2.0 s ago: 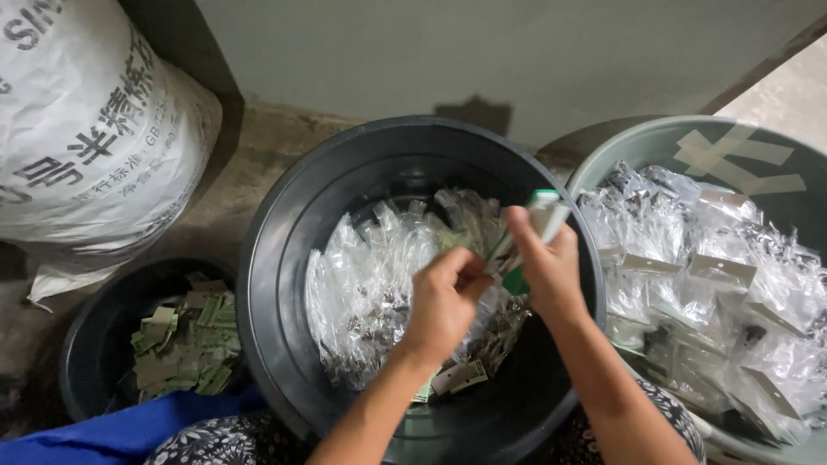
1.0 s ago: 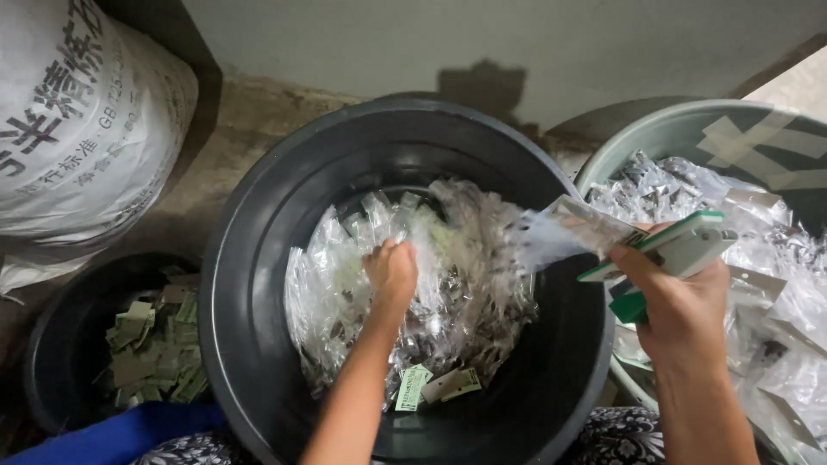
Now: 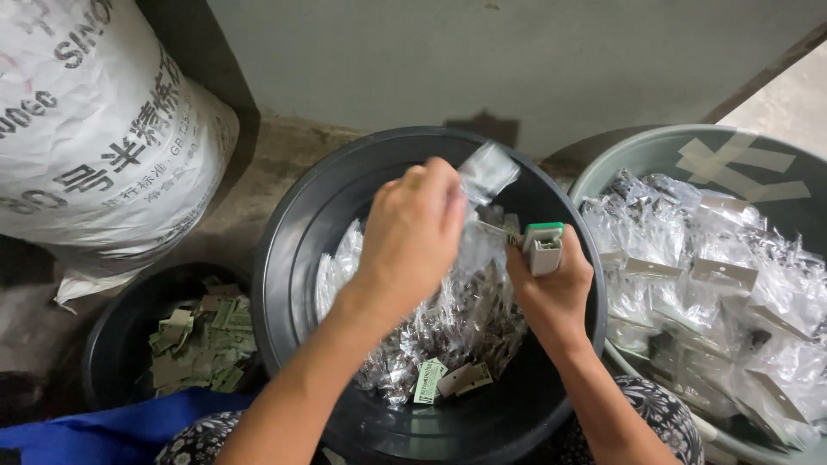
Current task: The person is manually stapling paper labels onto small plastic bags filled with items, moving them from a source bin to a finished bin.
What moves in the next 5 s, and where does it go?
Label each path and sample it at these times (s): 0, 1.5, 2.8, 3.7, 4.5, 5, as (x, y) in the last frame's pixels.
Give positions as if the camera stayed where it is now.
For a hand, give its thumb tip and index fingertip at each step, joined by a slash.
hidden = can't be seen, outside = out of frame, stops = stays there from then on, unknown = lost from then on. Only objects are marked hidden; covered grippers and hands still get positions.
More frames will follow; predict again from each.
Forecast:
green and white stapler: (544, 248) (590, 265) (529, 230) (515, 277) (550, 260) (648, 249)
bundle of clear bags with paper label: (488, 240) (496, 283) (497, 288) (479, 267) (485, 277) (554, 315)
left hand: (458, 199)/(455, 192) (509, 328)/(515, 274) (507, 285)/(500, 273) (473, 270)/(461, 233) (483, 283)/(496, 260) (518, 365)/(517, 349)
right hand: (514, 251)/(528, 241) (542, 292)/(558, 261) (501, 217)/(513, 241) (497, 279)/(507, 262) (513, 275)/(527, 268) (612, 267)/(643, 239)

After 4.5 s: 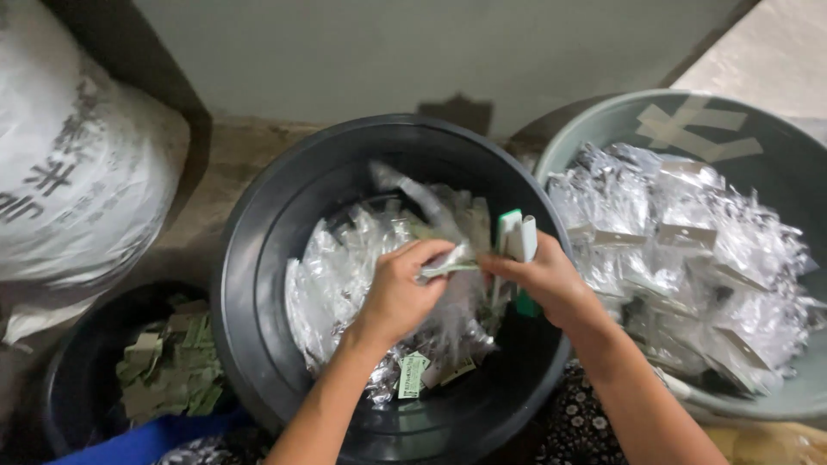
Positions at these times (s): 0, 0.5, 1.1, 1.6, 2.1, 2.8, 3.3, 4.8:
green and white stapler: (516, 248) (612, 228) (790, 252) (754, 360) (648, 274) (535, 213) (595, 199) (545, 228)
bundle of clear bags with paper label: (452, 271) (527, 303) outside (741, 326) hidden hidden hidden hidden
green paper label: (412, 373) (412, 373) (412, 373) (416, 370) (415, 342) (465, 211) (527, 197) (451, 261)
bunch of filled clear bags: hidden hidden hidden hidden hidden hidden (393, 256) (450, 314)
left hand: (449, 278)/(460, 253) (494, 357)/(493, 341) (421, 366)/(428, 345) (401, 369)/(411, 347) (398, 343)/(398, 342) (439, 227)/(449, 237) (410, 252)/(401, 246) (448, 273)/(445, 265)
right hand: (479, 267)/(493, 259) (579, 250)/(607, 218) (796, 241)/(817, 261) (786, 383)/(777, 362) (631, 289)/(641, 269) (500, 232)/(510, 216) (555, 213)/(570, 198) (550, 213)/(543, 192)

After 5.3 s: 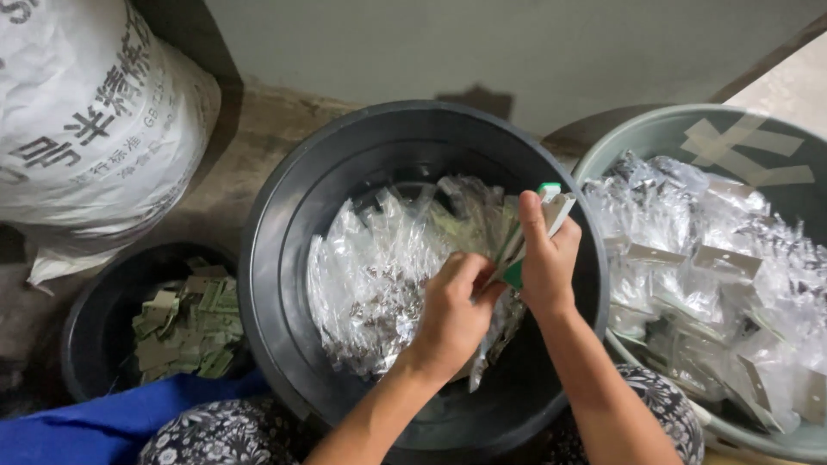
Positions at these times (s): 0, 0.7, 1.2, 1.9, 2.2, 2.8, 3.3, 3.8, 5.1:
green and white stapler: (540, 222) (633, 215) (561, 216) (571, 226) (604, 228) (530, 204) (619, 218) (595, 239) (652, 227)
green paper label: (498, 274) (570, 210) (508, 221) (491, 233) (500, 229) (490, 259) (511, 236) (534, 232) (586, 209)
bunch of filled clear bags: (491, 329) (537, 220) (505, 249) (470, 264) (478, 277) (494, 302) (495, 272) (499, 263) (548, 226)
left hand: (512, 282)/(496, 272) (440, 187)/(429, 190) (421, 201)/(409, 198) (484, 249)/(473, 218) (507, 300)/(495, 246) (487, 281)/(483, 269) (489, 245)/(500, 234) (403, 261)/(386, 242) (434, 218)/(433, 223)
right hand: (529, 195)/(522, 225) (596, 225)/(604, 204) (530, 230)/(543, 211) (506, 251)/(530, 227) (524, 247)/(563, 241) (506, 195)/(512, 221) (631, 190)/(622, 200) (561, 253)/(575, 230) (610, 235)/(630, 218)

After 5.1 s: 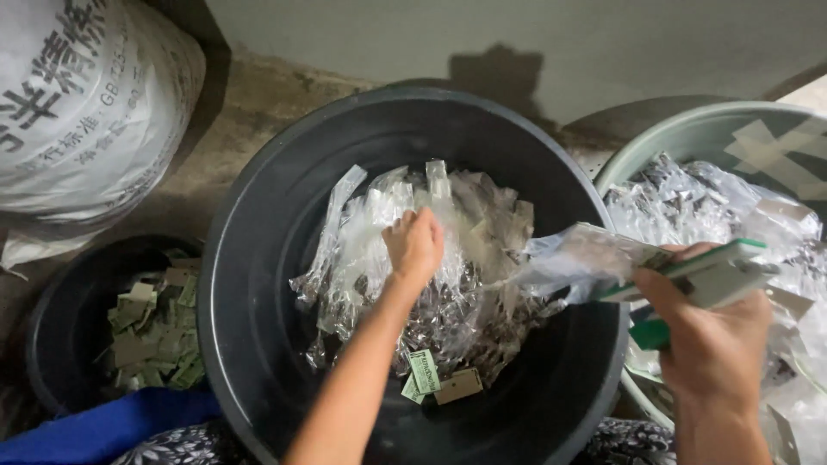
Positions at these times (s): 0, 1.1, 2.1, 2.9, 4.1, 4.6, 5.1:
green and white stapler: (700, 282) (599, 343) (586, 265) (575, 301) (551, 349) (599, 326) (655, 305)
green paper label: (618, 248) (514, 324) (494, 338) (476, 297) (471, 332) (539, 347) hidden
bunch of filled clear bags: (569, 264) (470, 413) (488, 386) (464, 348) (465, 247) (516, 381) hidden
left hand: (436, 225)/(434, 232) (462, 422)/(486, 426) (506, 366)/(490, 347) (456, 323)/(424, 294) (490, 410)/(476, 259) (515, 399)/(527, 354) (419, 347)/(429, 341)
right hand: (646, 285)/(673, 266) (521, 366)/(549, 329) (559, 226)/(549, 264) (518, 322)/(538, 295) (517, 351)/(520, 327) (596, 343)/(606, 307) unknown

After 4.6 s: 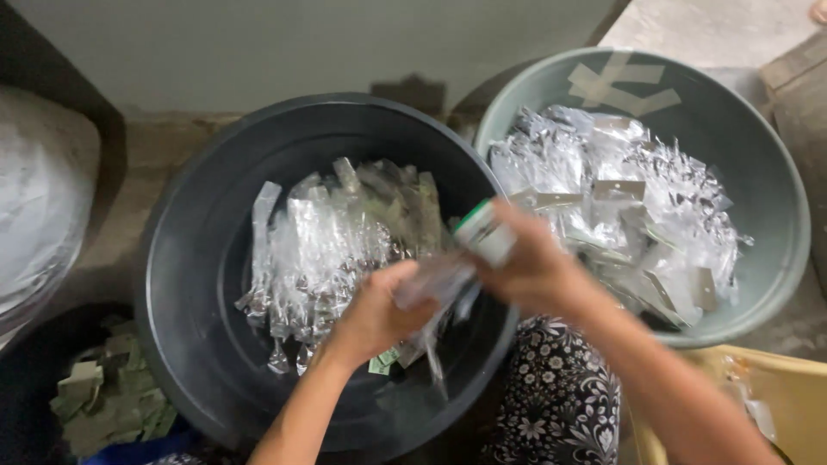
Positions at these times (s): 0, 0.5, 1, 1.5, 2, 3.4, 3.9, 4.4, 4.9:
green and white stapler: (485, 234) (530, 210) (565, 192) (450, 211) (478, 191) (445, 198) (452, 203) (511, 175) (486, 184)
green paper label: (385, 358) (387, 345) (385, 316) (397, 245) (422, 214) (357, 258) (383, 244) (439, 177) (423, 192)
bunch of filled clear bags: hidden hidden hidden hidden (308, 227) (375, 285) (388, 295) (426, 219) (425, 221)
left hand: (439, 309)/(438, 273) (379, 323)/(387, 316) (373, 309)/(391, 299) (339, 195)/(341, 197) (323, 219)/(325, 226) (379, 262)/(373, 242) (390, 251)/(379, 241) (364, 173)/(365, 168) (327, 215)/(317, 222)

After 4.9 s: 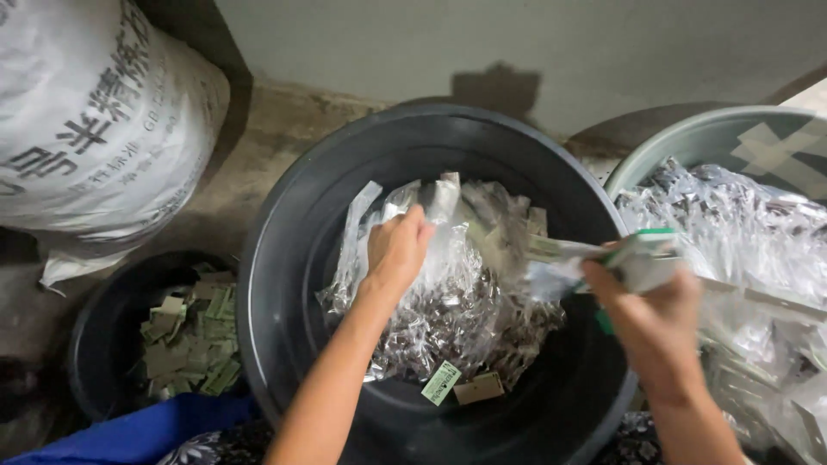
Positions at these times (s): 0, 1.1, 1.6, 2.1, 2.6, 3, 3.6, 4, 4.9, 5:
green and white stapler: (642, 261) (626, 302) (538, 250) (645, 262) (705, 273) (587, 266) (600, 287) (625, 306) (578, 248) (570, 243)
green paper label: (563, 249) (516, 307) (476, 311) (566, 233) (614, 239) (512, 258) (485, 294) (502, 294) (490, 294) (486, 294)
bunch of filled clear bags: (549, 278) (495, 355) (485, 353) (524, 267) (572, 254) (514, 286) (489, 345) (496, 356) (494, 335) (491, 336)
left hand: (429, 229)/(416, 234) (499, 371)/(505, 347) (500, 325)/(490, 318) (521, 241)/(528, 221) (439, 228)/(437, 232) (454, 202)/(444, 212) (513, 347)/(507, 271) (505, 387)/(515, 342) (485, 303)/(478, 293) (485, 303)/(478, 297)
right hand: (590, 273)/(608, 248) (538, 324)/(571, 302) (506, 225)/(512, 259) (593, 277)/(612, 250) (648, 275)/(672, 259) (539, 279)/(558, 264) (540, 319)/(561, 284) (549, 330)/(583, 299) (546, 216)/(551, 246) (539, 220)/(544, 247)

